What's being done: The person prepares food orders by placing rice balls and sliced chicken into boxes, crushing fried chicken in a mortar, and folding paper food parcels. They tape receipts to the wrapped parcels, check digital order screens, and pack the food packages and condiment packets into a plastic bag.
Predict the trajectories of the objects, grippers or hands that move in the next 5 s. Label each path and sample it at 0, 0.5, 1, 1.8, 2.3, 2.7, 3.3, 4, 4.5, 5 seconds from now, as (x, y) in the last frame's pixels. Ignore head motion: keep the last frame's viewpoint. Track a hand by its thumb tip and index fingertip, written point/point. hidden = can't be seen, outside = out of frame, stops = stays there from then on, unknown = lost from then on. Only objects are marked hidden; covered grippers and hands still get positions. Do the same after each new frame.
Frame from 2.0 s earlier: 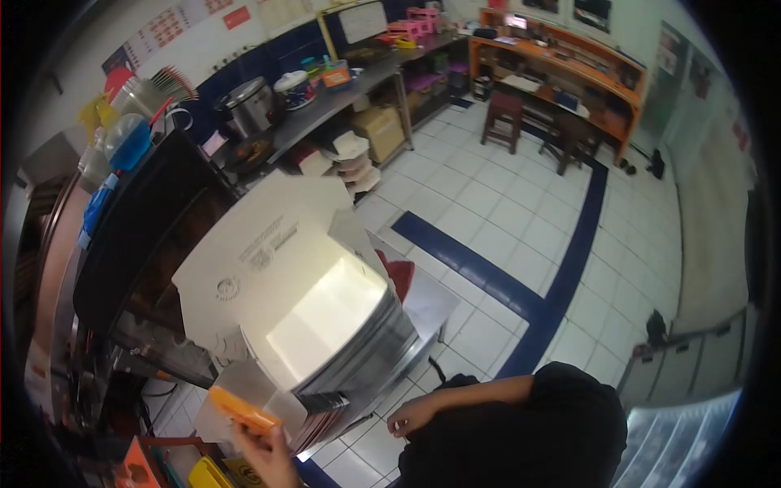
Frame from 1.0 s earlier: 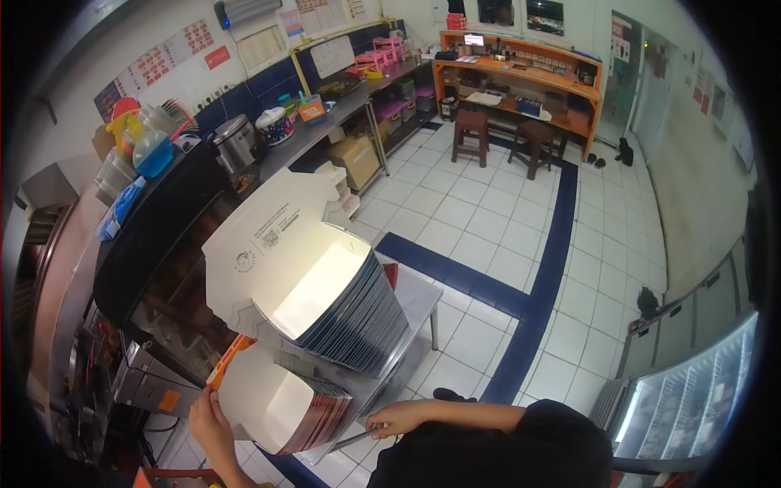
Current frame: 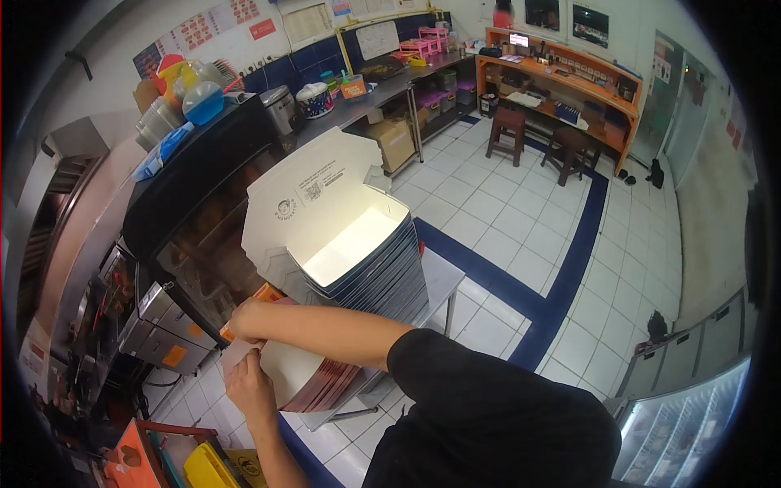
red paper takeaway box: (278, 370) (282, 363) (260, 375) (445, 307) (539, 258) (543, 211) (577, 28) (428, 106) (374, 105) (315, 124)
left hand: (253, 361)/(254, 353) (242, 364)/(241, 349) (233, 384)/(229, 371) unknown
right hand: (262, 338)/(253, 331) (260, 334)/(252, 329) (246, 339)/(238, 334) unknown

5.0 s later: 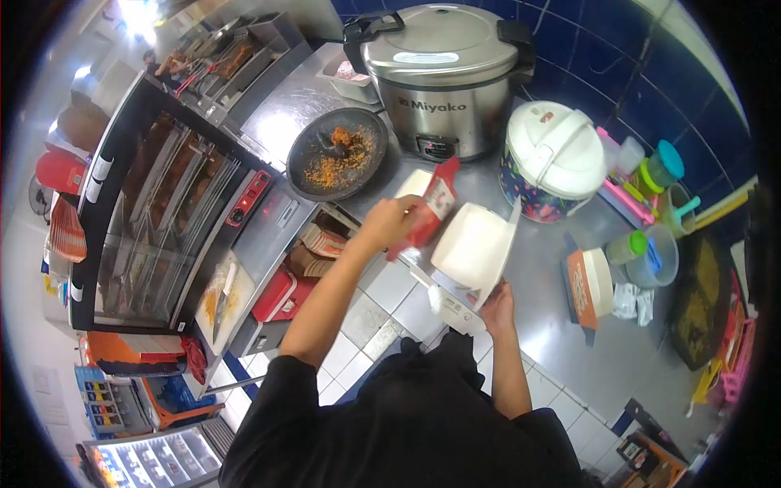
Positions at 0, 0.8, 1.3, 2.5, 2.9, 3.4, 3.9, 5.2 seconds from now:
red paper takeaway box: (472, 250) (468, 236) (461, 243) (484, 243) (478, 238) (452, 249) stops
grey cooler lid: (256, 337) (256, 337) (256, 337) (256, 337) (256, 337) (256, 337) (256, 337) (236, 342)
left hand: (415, 212)/(414, 198) (448, 281)/(448, 290) (444, 283)/(446, 288) (461, 276)/(457, 280) (456, 268)/(454, 271) (352, 321)/(359, 324) (267, 358)/(271, 357) (253, 325)/(243, 326)
right hand: (503, 282)/(492, 270) (428, 256)/(443, 253) (433, 252)/(437, 253) (457, 255)/(460, 253) (454, 260)/(459, 262) (344, 332)/(364, 328) (269, 301)/(276, 299) (242, 312)/(236, 301)

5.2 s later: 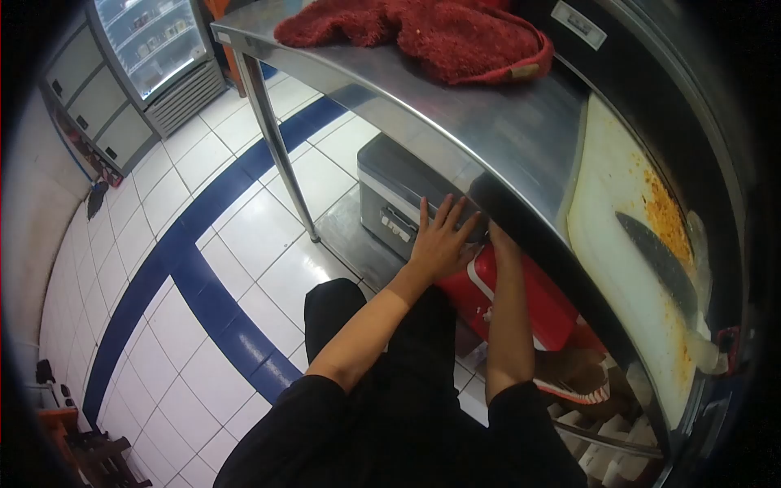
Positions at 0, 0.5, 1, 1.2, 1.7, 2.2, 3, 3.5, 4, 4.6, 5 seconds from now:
grey cooler lid: (415, 177) (355, 126) (363, 76) (363, 76) (363, 76) (363, 76) (409, 164) hidden hidden hidden hidden
paper-wrapped rice ball: hidden hidden hidden (418, 163) (421, 143) (268, 243) (232, 273) hidden hidden hidden hidden
paper-wrapped rice ball: hidden hidden hidden hidden hidden (240, 263) (249, 305) hidden hidden hidden hidden
left hand: (473, 245)/(472, 215) (366, 167)/(351, 142) (349, 259)/(339, 241) (363, 260)/(353, 239) (364, 251)/(359, 239) (274, 241)/(309, 219) (283, 291)/(320, 276) outside unknown
right hand: (494, 205)/(517, 191) (445, 171)/(455, 149) (427, 175)/(427, 146) (430, 174)/(429, 144) (427, 149)/(431, 132) (320, 237)/(306, 200) (399, 167)/(422, 149) outside unknown

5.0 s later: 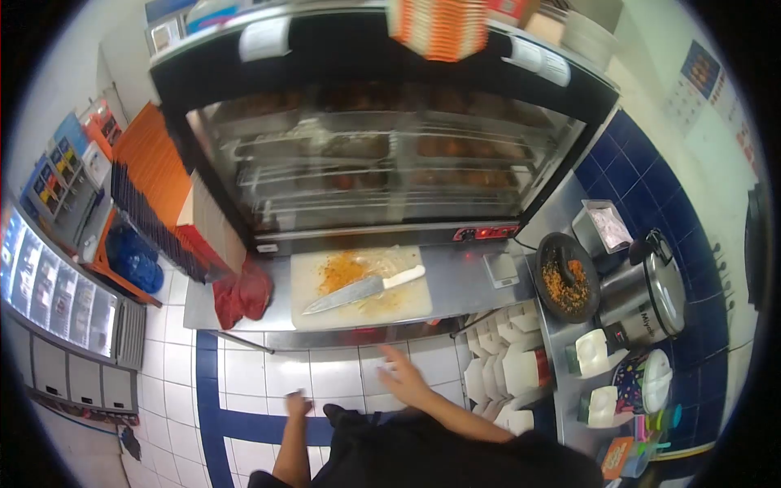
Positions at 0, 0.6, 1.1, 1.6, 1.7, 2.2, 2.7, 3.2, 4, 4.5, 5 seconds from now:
grey cooler lid: hidden (265, 302) (265, 297) (290, 274) (288, 277) (263, 285) hidden hidden (314, 328) stops
paper-wrapped rice ball: hidden hidden hidden hidden hidden hidden hidden (283, 282) (412, 443) (658, 453) (626, 482)
left hand: (311, 402)/(302, 393) outside/(395, 487) (291, 431)/(300, 430) (331, 430)/(339, 431) (335, 433)/(343, 435) (316, 421)/(323, 421) (329, 442)/(336, 442) (321, 444)/(327, 445) (371, 437)/(364, 410) (488, 417)/(479, 407) (595, 449)/(602, 441)
right hand: (379, 374)/(383, 346) (262, 309)/(267, 304) (254, 307)/(252, 294) (296, 284)/(316, 269) (294, 288)/(313, 270) (266, 267)/(272, 258) (294, 293)/(297, 286) (283, 289)/(286, 282) (417, 429)/(406, 426) (660, 458)/(664, 450) (626, 487)/(629, 473)

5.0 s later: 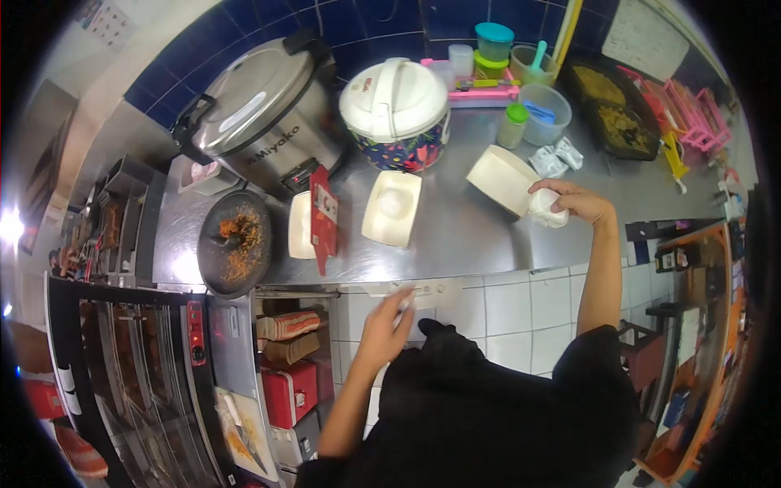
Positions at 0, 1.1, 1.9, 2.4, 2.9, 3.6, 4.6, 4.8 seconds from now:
orange paper takeaway box: (504, 181) (446, 211) (426, 240) stops
paper-wrapped rice ball: (548, 206) (441, 193) hidden hidden hidden hidden hidden hidden
sliding glass warmer door: (128, 342) (128, 342) (128, 342) (128, 342) (128, 342) (128, 342) (138, 359) (140, 360)
left hand: (411, 309)/(408, 287) (438, 301)/(424, 291) (271, 458)/(274, 455) (268, 485)/(269, 479) (217, 473)/(217, 471) (215, 448)/(212, 448) (230, 412)/(226, 414) (225, 411)/(219, 412)
right hand: (557, 211)/(533, 192) (431, 198)/(446, 184) (215, 370)/(217, 371) (222, 417)/(222, 410) (186, 451)/(189, 449) (195, 426)/(200, 432) (133, 322)/(130, 311) (133, 324)/(134, 312)

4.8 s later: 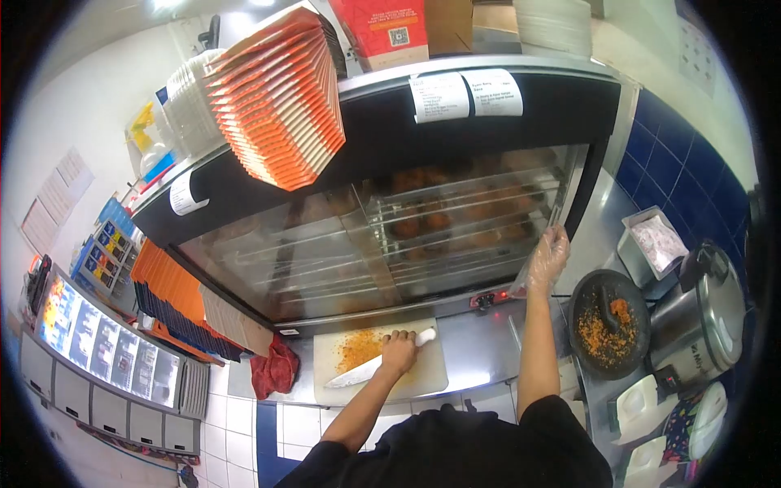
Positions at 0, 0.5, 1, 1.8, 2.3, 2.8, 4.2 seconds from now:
white-handled kitchen knife: (378, 361) (324, 357) (355, 405) (363, 382) (371, 373) (368, 376) (401, 359)
sliding glass warmer door: (470, 222) (361, 252) (332, 251) stops
left hand: (418, 349)/(412, 338) (297, 358)/(292, 357) (339, 437)/(342, 440) (349, 417)/(345, 410) (346, 408)/(342, 396) (344, 408)/(339, 395) (363, 391)/(379, 369)
right hand: (549, 231)/(557, 226) (448, 266)/(457, 249) (501, 150)/(512, 141) (460, 146)/(461, 130) (442, 181)/(431, 135) (447, 151)/(446, 114) (412, 367)/(419, 360)

